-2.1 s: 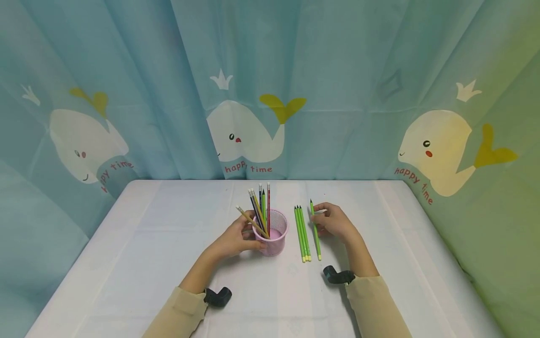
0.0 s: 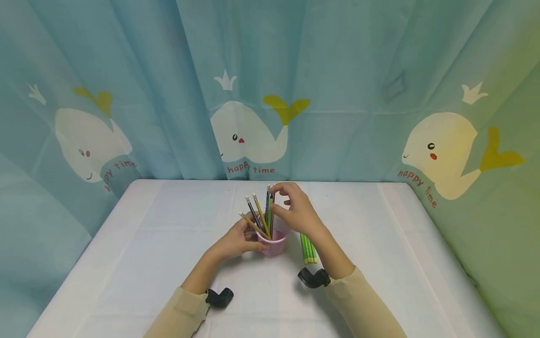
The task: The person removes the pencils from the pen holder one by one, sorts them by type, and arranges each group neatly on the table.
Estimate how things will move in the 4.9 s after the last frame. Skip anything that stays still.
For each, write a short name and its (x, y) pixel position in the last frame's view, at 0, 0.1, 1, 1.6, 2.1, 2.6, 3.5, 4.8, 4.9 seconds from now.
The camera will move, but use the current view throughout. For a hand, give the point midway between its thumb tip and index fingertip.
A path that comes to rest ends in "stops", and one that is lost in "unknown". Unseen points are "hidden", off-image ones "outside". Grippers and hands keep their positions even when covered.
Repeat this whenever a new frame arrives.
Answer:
green pencil: (271, 215) (271, 216) (280, 217) (291, 210) (301, 206) (319, 205) (327, 217) (321, 232) (320, 233)
right hand: (270, 200) (272, 202) (282, 211) (295, 196) (307, 192) (323, 186) (324, 197) (318, 213) (317, 214)

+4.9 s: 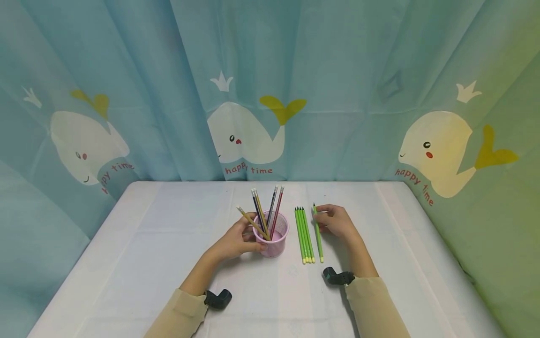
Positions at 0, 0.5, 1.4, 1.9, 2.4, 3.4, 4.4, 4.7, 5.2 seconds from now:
yellow and black striped pencil: (253, 223) (253, 223) (253, 223) (253, 223) (245, 216) (221, 198) (214, 214) (216, 219) (208, 224)
left hand: (264, 233) (264, 233) (251, 221) (252, 221) (243, 210) (219, 190) (214, 203) (218, 206) (211, 211)
right hand: (315, 214) (313, 211) (274, 231) stops

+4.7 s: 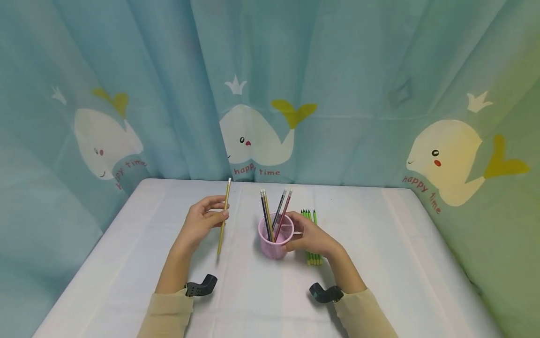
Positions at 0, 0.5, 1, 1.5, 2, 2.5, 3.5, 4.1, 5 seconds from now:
yellow and black striped pencil: (224, 218) (216, 222) (210, 225) (204, 227) (199, 231) (198, 233) hidden (198, 235) (198, 235)
left hand: (227, 205) (219, 210) (213, 213) (207, 215) (202, 220) (201, 222) (238, 209) (269, 222) (264, 217)

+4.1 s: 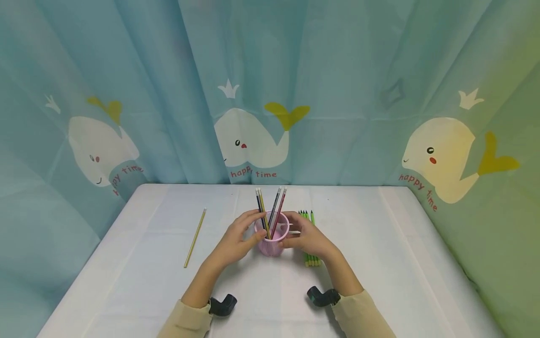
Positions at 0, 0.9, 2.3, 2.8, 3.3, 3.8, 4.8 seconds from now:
dark blue pencil: (262, 213) (259, 212) (239, 211) (222, 207) (193, 206) (195, 214) (186, 228)
left hand: (265, 224) (260, 218) (241, 209) (218, 197) (193, 194) (196, 203) (188, 215)

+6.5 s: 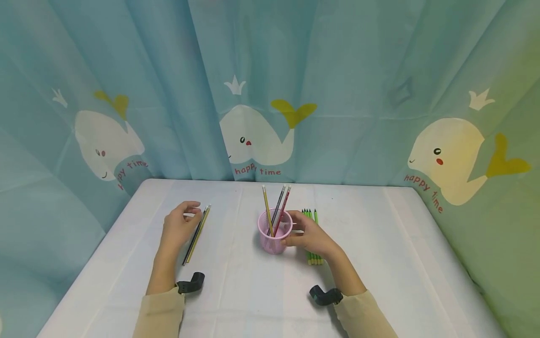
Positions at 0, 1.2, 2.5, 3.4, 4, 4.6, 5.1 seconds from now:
yellow pencil: (267, 210) (267, 210) (262, 211) (249, 202) (239, 203) (232, 215) (222, 218)
left hand: (198, 209) (261, 217) (264, 217) (249, 204) (238, 200) (231, 203) (224, 204)

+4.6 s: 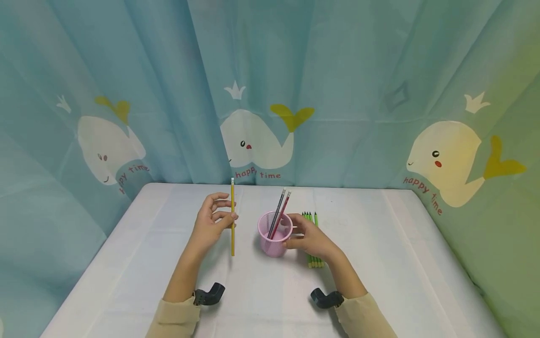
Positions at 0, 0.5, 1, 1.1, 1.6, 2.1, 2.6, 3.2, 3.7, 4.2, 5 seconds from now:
yellow pencil: (233, 217) (223, 221) (215, 228) (213, 230) (210, 236) (207, 240) (210, 246) stops
left hand: (232, 206) (224, 206) (218, 214) (217, 215) (214, 223) (212, 227) (206, 227) (219, 220) (239, 215) (254, 203) (276, 196)

